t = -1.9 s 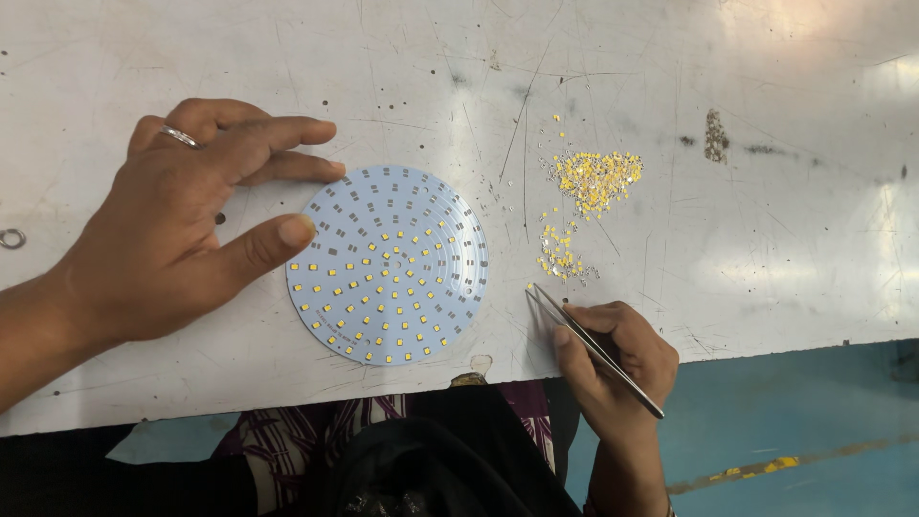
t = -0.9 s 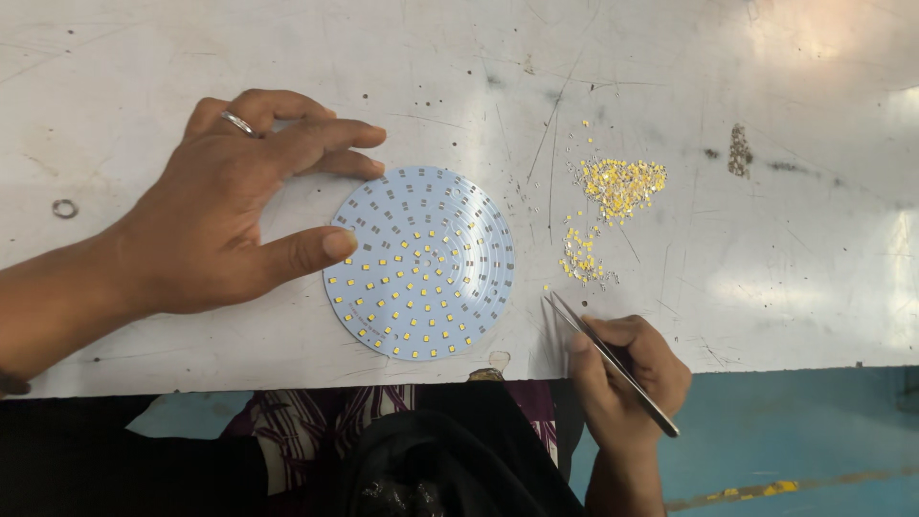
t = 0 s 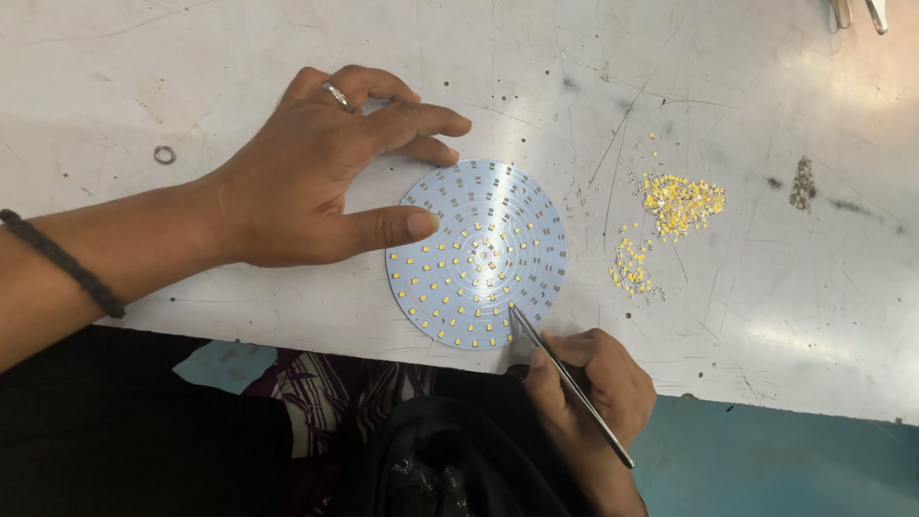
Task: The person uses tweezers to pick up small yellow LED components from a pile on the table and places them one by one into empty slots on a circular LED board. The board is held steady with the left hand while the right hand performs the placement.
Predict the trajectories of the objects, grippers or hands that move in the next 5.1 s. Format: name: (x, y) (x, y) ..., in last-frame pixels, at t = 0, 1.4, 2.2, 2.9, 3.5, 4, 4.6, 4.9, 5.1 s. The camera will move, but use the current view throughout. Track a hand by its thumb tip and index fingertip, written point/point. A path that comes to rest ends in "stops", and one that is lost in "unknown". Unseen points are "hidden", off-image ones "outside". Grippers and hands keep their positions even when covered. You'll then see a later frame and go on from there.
metal tweezers: (572, 385) (613, 347) (697, 311) (694, 292) (689, 300) (683, 300) (662, 332) (615, 319) (613, 306)
small yellow LED chip: hidden hidden hidden hidden (626, 222) (626, 222) (574, 269) (522, 271) (518, 268)
left hand: (431, 239)/(458, 131) (432, 251)/(468, 127) (424, 243)/(462, 129) (424, 247)/(461, 128) (422, 247)/(458, 130) (419, 246)/(456, 129) (428, 235)/(467, 117) (439, 213)/(472, 95) (438, 221)/(473, 100)
right hand: (535, 343)/(558, 349) (569, 330)/(580, 317) (668, 279)/(670, 275) (668, 261)/(671, 257) (658, 269)/(662, 260) (649, 271)/(657, 261) (620, 302)/(627, 288) (570, 308)/(577, 291) (568, 303)/(572, 284)

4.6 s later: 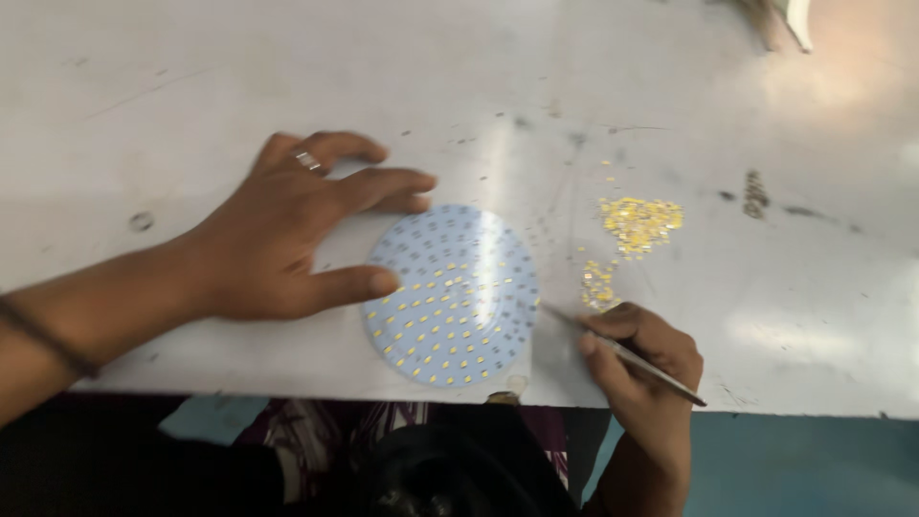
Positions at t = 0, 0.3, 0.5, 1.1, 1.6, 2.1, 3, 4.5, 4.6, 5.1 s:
metal tweezers: (623, 355) (580, 347) (576, 335) (654, 317) (633, 301) (585, 345) (673, 335) (593, 382) (600, 367) (593, 359)
small yellow LED chip: (538, 303) (491, 309) (487, 307) hidden hidden hidden hidden hidden hidden hidden
small yellow LED chip: hidden hidden hidden hidden (573, 246) (496, 313) hidden hidden hidden hidden
small yellow LED chip: hidden hidden hidden hidden hidden hidden (605, 274) (511, 334) (516, 328) hidden
left hand: (396, 288)/(424, 179) (403, 268)/(426, 161) (404, 274)/(427, 165) (394, 279)/(424, 173) (387, 283)/(417, 177) (395, 283)/(424, 177) (385, 281)/(417, 181) (393, 280)/(418, 188) stops
right hand: (583, 330)/(588, 317) (538, 340)/(543, 323) (536, 335)/(538, 317) (609, 294)/(615, 287) (605, 281)/(614, 272) (547, 343)/(552, 329) (641, 308)/(641, 303) (554, 362)/(562, 356) (558, 355)/(566, 347) (562, 349)/(570, 338)

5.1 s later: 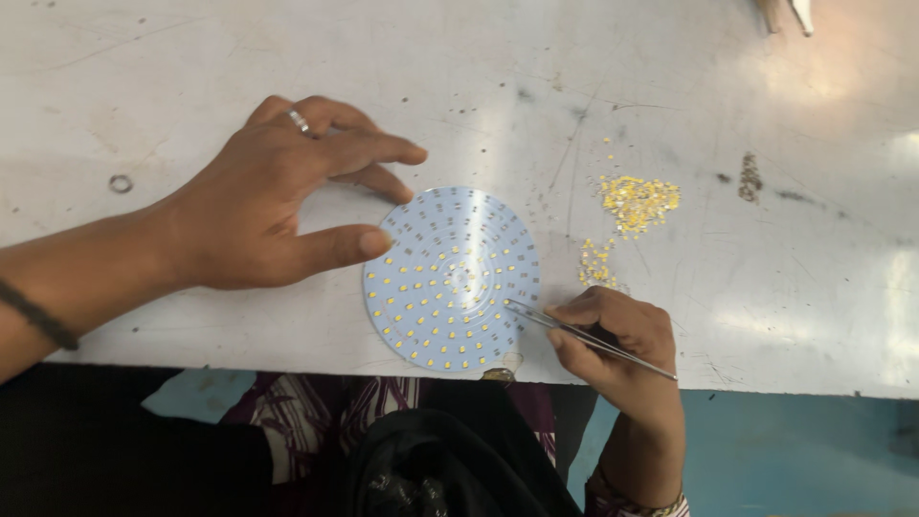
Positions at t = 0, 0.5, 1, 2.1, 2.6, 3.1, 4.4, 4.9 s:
metal tweezers: (592, 340) (646, 323) (621, 333) (579, 384) (665, 330) (639, 363) (575, 414) (546, 415)
small yellow LED chip: hidden (550, 274) (550, 274) (504, 324) hidden hidden hidden hidden
small yellow LED chip: hidden hidden hidden hidden hidden (558, 305) (508, 340) (492, 336)
right hand: (560, 330)/(568, 319) (616, 299)/(619, 290) (583, 315)/(593, 301) (535, 358)/(554, 351) (637, 301)/(643, 298) (602, 338)/(612, 333) (536, 378)/(557, 380) (511, 374)/(534, 377)

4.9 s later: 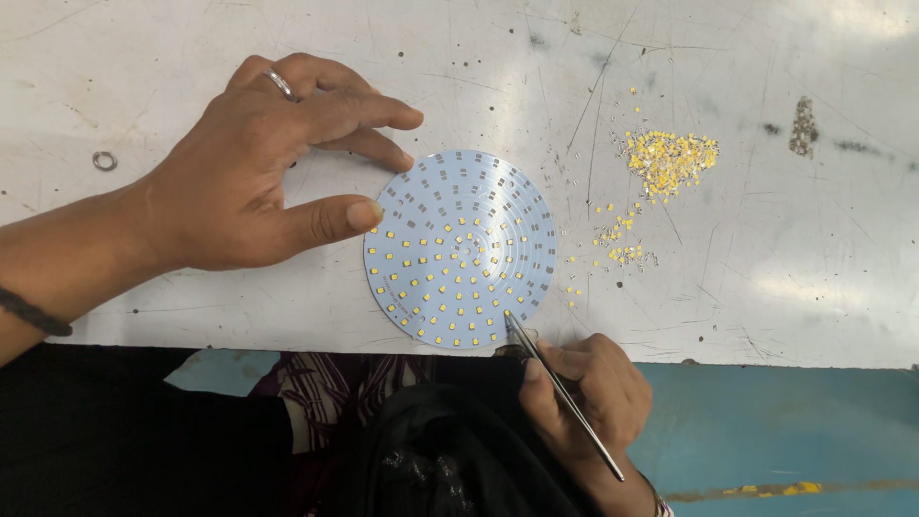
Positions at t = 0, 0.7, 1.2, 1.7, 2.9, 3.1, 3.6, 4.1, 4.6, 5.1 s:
metal tweezers: (566, 398) (627, 365) (632, 366) (570, 410) (630, 380) (613, 387) (596, 384) (643, 361) (633, 363) (618, 362)
small yellow LED chip: (570, 290) (570, 290) (574, 286) (512, 326) hidden hidden hidden hidden hidden hidden
small yellow LED chip: (572, 303) (572, 303) (572, 303) (572, 303) (569, 301) (541, 314) (525, 315) hidden hidden hidden
small yellow LED chip: hidden hidden hidden (578, 288) (578, 288) (578, 288) (578, 288) (578, 288) (549, 298) (534, 302)
right hand: (527, 354)/(553, 357) (596, 327)/(620, 334) (602, 326)/(628, 342) (534, 367)/(554, 370) (594, 338)/(616, 354) (572, 350)/(593, 349) (558, 351)/(581, 350) (604, 327)/(628, 331) (589, 338)/(607, 328) (575, 340)/(591, 329)

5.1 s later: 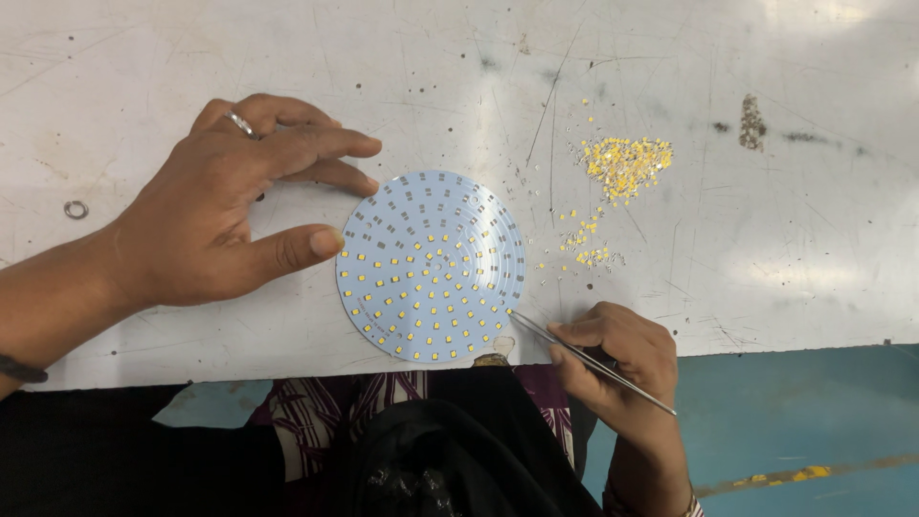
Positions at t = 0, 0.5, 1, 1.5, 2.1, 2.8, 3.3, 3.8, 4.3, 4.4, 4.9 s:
metal tweezers: (593, 363) (619, 322) (599, 357) (649, 331) (627, 332) (580, 347) (589, 360) (567, 387) (571, 387) stops
small yellow LED chip: hidden (541, 267) (510, 313) hidden hidden hidden hidden hidden hidden hidden hidden
small yellow LED chip: hidden hidden hidden hidden (548, 281) (491, 302) hidden hidden hidden hidden hidden
right hand: (551, 346)/(565, 333) (579, 305)/(591, 290) (554, 346)/(568, 333) (597, 313)/(606, 304) (591, 310)/(602, 296) (543, 338)/(551, 323) (545, 341)/(561, 328) (524, 360)/(547, 351) (525, 359)/(546, 349) (525, 358)/(544, 348) (533, 352)/(550, 348)

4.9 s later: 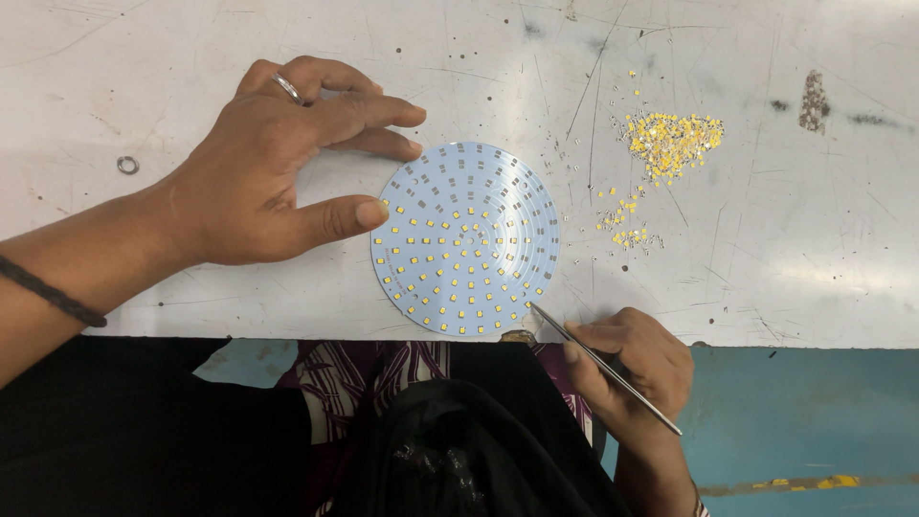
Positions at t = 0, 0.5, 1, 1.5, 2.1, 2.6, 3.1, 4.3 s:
metal tweezers: (606, 369) (612, 383) (568, 397) (694, 335) (654, 307) (659, 300) (615, 347) (658, 335)
small yellow LED chip: hidden hidden hidden hidden hidden (591, 231) (528, 290) hidden
left hand: (387, 230)/(412, 123) (387, 230)/(412, 122) (383, 234)/(409, 125) (374, 226)/(403, 103) (370, 223)/(398, 106) (373, 225)/(403, 112) (380, 227)/(412, 114) (373, 227)/(402, 122)
right hand: (564, 335)/(582, 333) (564, 348)/(584, 341) (534, 355)/(557, 359) (659, 304)/(664, 295) (622, 275)/(636, 264) (623, 276)/(635, 260) (568, 327)/(585, 317) (620, 307)/(633, 302)

